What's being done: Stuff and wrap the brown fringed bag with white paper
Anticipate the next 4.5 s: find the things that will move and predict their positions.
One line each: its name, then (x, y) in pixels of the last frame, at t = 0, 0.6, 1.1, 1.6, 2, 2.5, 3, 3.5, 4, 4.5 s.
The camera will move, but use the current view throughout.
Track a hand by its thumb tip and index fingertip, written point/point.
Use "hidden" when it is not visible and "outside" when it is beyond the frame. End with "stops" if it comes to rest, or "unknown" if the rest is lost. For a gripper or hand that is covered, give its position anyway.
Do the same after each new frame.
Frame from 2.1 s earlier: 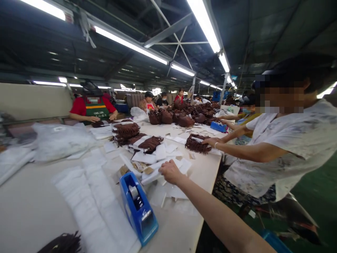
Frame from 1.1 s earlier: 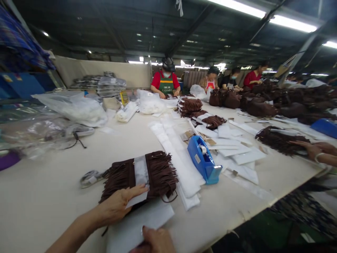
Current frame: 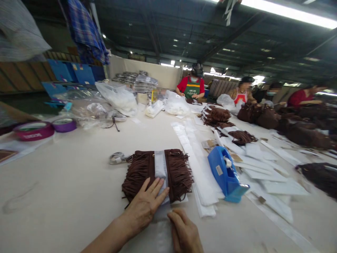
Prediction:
white paper wrapping strip: (161, 179) (161, 181) (161, 180) (161, 188) (161, 190) (161, 178) (162, 177) (162, 178) (160, 176) (162, 189)
left hand: (152, 202)/(168, 190) (157, 204)/(168, 195) (155, 202)/(166, 191) (151, 201)/(166, 190) (146, 204)/(166, 191) (164, 202)/(169, 198) (167, 202)/(167, 196) (165, 202)/(167, 195) (167, 203)/(168, 194) (163, 201)/(167, 195)
right hand: (177, 223)/(167, 216) (178, 227)/(170, 216) (171, 204)/(163, 202) (169, 221)/(163, 221) (170, 225)/(163, 225) (168, 209)/(166, 205) (164, 154)/(161, 154) (159, 155)/(160, 157) (167, 149)/(167, 149) (181, 232)/(173, 221)

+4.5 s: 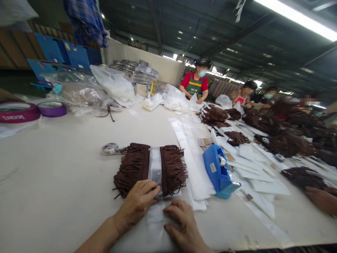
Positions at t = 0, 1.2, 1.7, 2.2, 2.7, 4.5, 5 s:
white paper wrapping strip: (155, 183) (154, 185) (155, 177) (156, 171) (155, 169) (150, 171) (150, 171)
left hand: (156, 195)/(160, 189) (152, 194)/(159, 189) (148, 200)/(159, 198) (147, 201)/(151, 184) (153, 199)/(159, 191) unknown
right hand: (171, 225)/(164, 214) (154, 234)/(151, 245) (153, 220)/(153, 232) (154, 179)/(156, 180) (153, 179)/(153, 180) (241, 197)/(235, 198) (243, 197)/(239, 201)

